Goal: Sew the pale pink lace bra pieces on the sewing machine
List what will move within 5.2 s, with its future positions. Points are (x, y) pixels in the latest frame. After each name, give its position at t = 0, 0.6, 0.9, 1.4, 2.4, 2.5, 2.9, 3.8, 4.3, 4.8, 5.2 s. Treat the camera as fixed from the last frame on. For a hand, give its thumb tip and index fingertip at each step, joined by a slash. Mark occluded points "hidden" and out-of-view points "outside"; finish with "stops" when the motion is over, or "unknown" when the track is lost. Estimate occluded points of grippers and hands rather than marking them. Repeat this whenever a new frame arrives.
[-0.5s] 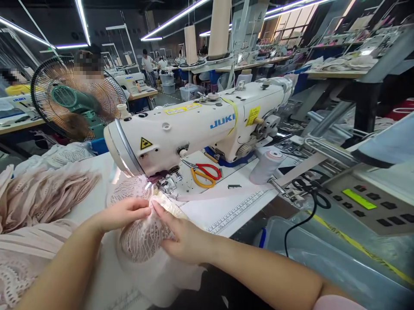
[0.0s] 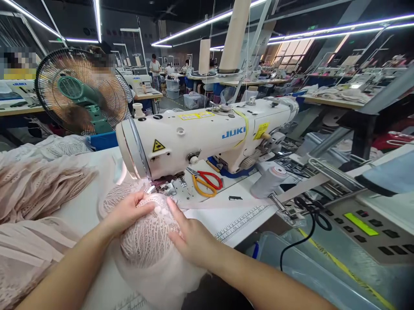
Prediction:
pale pink lace bra piece: (146, 231) (148, 233) (146, 230) (143, 229) (145, 226) (145, 226) (147, 227) (152, 223) (151, 221) (151, 216) (148, 211)
left hand: (157, 206)/(152, 207) (132, 226)/(153, 211) (151, 221)/(151, 227) (153, 218)/(162, 208) (155, 210)/(161, 201) (155, 211)/(161, 201) (155, 220)/(162, 207) (139, 243)/(155, 208) (135, 231)/(153, 203) (134, 222)/(146, 199) (135, 217)/(141, 195)
right hand: (172, 235)/(170, 201) (173, 234)/(163, 216) (171, 231)/(165, 226) (172, 230)/(164, 215) (167, 225)/(163, 204) (166, 225)/(163, 204) (165, 224)/(164, 206) (169, 222)/(167, 212) (168, 215)/(167, 210) (180, 221)/(167, 212) (186, 223)/(168, 205)

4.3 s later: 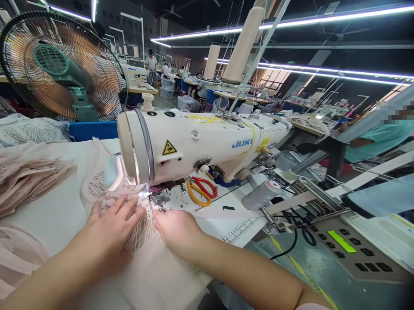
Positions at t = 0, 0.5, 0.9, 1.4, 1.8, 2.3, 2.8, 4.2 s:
pale pink lace bra piece: (139, 232) (139, 225) (136, 219) (133, 216) (132, 212) (126, 207) (122, 201) (104, 173)
left hand: (118, 246)/(143, 210) (117, 233)/(133, 205) (118, 227)/(128, 200) (121, 221)/(125, 193) (117, 210)/(123, 193) (150, 269)/(161, 237) (133, 260)/(157, 231) (131, 220)/(145, 211)
right hand: (160, 226)/(158, 219) (173, 233)/(157, 222) (179, 236)/(159, 213) (179, 241)/(156, 208) (178, 240)/(157, 210) (195, 253)/(181, 249) (194, 251)/(177, 247) (172, 236)/(152, 208)

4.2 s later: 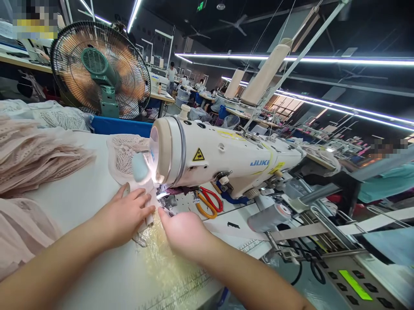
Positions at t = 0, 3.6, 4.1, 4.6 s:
pale pink lace bra piece: (128, 165) (149, 183) stops
left hand: (140, 216)/(152, 209) outside outside unknown
right hand: (177, 240)/(160, 208) outside outside outside

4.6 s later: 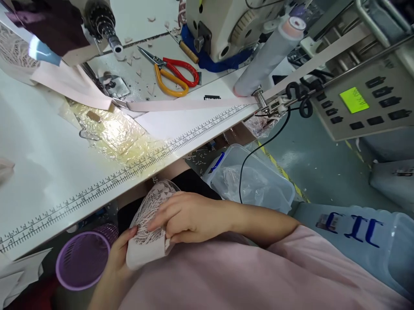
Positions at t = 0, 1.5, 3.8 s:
pale pink lace bra piece: (150, 226) (154, 215) (169, 221)
right hand: (166, 242)/(171, 242) (178, 225)/(172, 216) (181, 200)/(177, 179)

